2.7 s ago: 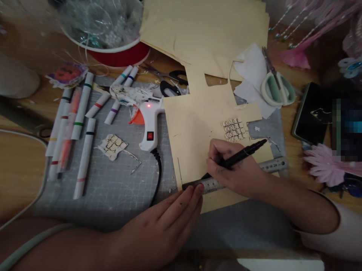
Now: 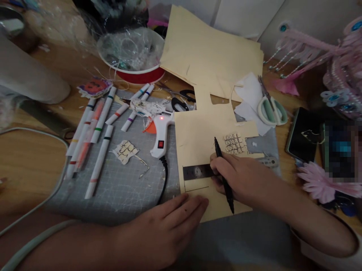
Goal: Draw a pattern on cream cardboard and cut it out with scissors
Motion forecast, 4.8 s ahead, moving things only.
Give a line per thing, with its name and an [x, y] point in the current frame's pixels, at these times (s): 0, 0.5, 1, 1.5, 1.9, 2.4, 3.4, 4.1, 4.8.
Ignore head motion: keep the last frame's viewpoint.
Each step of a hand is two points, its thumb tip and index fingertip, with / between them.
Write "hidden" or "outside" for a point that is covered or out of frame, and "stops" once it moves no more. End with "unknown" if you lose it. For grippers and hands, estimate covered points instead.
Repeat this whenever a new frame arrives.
black dual-tip marker pen: [224, 175] [224, 175] [224, 173] [224, 173] [237, 167] [217, 151] [227, 152] [237, 151] [246, 151]
left hand: [190, 239]/[199, 221] [189, 231]/[202, 201] stops
right hand: [223, 173]/[215, 173] [223, 171]/[216, 173] [223, 172]/[216, 173] [222, 172]/[215, 172] [218, 158]/[211, 154] [197, 155]/[201, 156] [207, 156]/[213, 159] [214, 154]/[222, 157] [220, 150]/[227, 155]

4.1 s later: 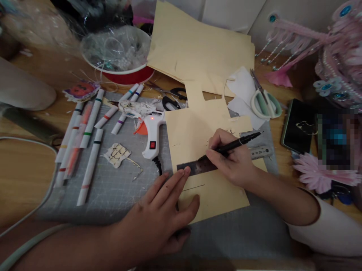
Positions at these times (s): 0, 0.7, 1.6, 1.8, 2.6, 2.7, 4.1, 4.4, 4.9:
black dual-tip marker pen: [230, 147] [238, 146] [231, 179] [241, 187] [239, 215] [241, 226] [240, 175] [238, 175] [238, 176]
steel ruler: [225, 160] [225, 161] [221, 178] [221, 190] [207, 222] [208, 219] [204, 216] stops
left hand: [188, 230]/[199, 200] [188, 230]/[198, 200] [190, 228]/[200, 203] [189, 225]/[202, 203] [194, 232]/[199, 199] [194, 232]/[199, 198] [194, 237]/[207, 198] unknown
right hand: [207, 151]/[215, 154] [212, 147]/[219, 151] [233, 177]/[222, 176] [221, 191]/[223, 182] [217, 207]/[218, 204] [218, 216]/[221, 216] [222, 173]/[220, 168] [220, 175]/[218, 168] [219, 175]/[217, 168]

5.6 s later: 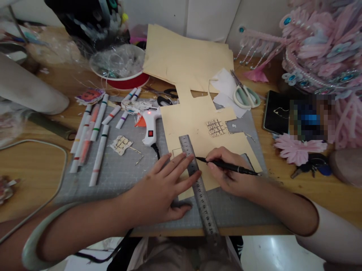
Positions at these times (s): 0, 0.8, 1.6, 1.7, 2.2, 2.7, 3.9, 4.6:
black dual-tip marker pen: [228, 166] [237, 163] [229, 160] [229, 160] [211, 186] [216, 195] [220, 153] [229, 154]
steel ruler: [199, 189] [198, 189] [199, 198] [199, 198] [207, 210] [206, 201] [204, 155] [207, 154]
left hand: [190, 206]/[200, 174] [190, 207]/[199, 175] [190, 206]/[194, 178] [190, 206]/[194, 178] [194, 204]/[191, 183] [195, 200]/[195, 195] [201, 199]/[204, 177] [198, 194]/[202, 174]
right hand: [209, 164]/[208, 163] [216, 164]/[216, 166] [213, 162]/[213, 165] [214, 162]/[213, 164] [196, 204]/[197, 184] [211, 205]/[207, 189] [233, 156]/[216, 151] [232, 162]/[220, 155]

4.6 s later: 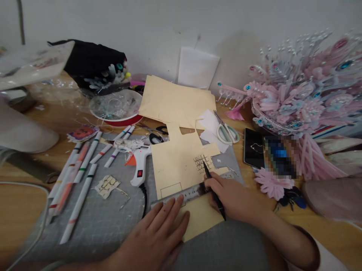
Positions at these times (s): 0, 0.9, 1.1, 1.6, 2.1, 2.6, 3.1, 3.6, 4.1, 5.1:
black dual-tip marker pen: [214, 190] [216, 190] [216, 190] [217, 187] [217, 187] [224, 184] [197, 166] [196, 168] [197, 169] [185, 183]
right hand: [218, 199]/[207, 192] [216, 196]/[206, 190] [217, 196]/[206, 190] [214, 192]/[205, 187] [212, 188]/[204, 185] [207, 180]/[198, 180] [187, 163]/[187, 170] [186, 165]/[185, 172] [188, 165]/[186, 172] [174, 187]/[176, 188]

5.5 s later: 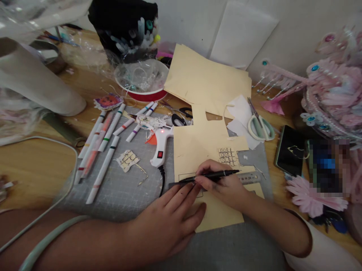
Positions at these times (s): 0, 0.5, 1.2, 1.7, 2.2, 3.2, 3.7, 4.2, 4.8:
black dual-tip marker pen: [208, 176] [211, 175] [225, 169] [228, 168] [232, 158] [226, 161] stops
right hand: [196, 178]/[197, 179] [198, 175]/[200, 178] [211, 166]/[215, 175] [215, 161]/[220, 172] [221, 151]/[221, 161] [216, 154]/[215, 163] stops

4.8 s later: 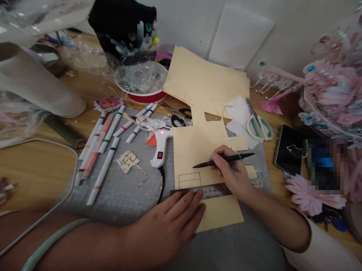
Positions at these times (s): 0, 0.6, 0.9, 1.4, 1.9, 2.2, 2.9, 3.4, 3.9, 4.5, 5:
black dual-tip marker pen: [223, 160] [223, 162] [223, 162] [223, 162] [219, 170] [213, 178] [209, 182] [221, 176] [227, 173] [230, 158] [230, 158]
left hand: [198, 235]/[205, 209] [197, 235]/[205, 208] [197, 233]/[205, 208] [197, 234]/[205, 209] [197, 233]/[205, 208] [196, 234]/[204, 208] [194, 233]/[204, 211] [196, 233]/[204, 208] [196, 233]/[205, 208] [191, 248]/[204, 223] [190, 238]/[203, 215]
right hand: [213, 155]/[213, 164] [212, 156]/[213, 165] [212, 157]/[212, 165] [212, 157]/[212, 165] [208, 165]/[209, 174] [199, 176]/[201, 182] [196, 182]/[198, 185] [208, 172]/[213, 183] [213, 169]/[218, 180] [220, 151]/[221, 161] [222, 150]/[220, 160]

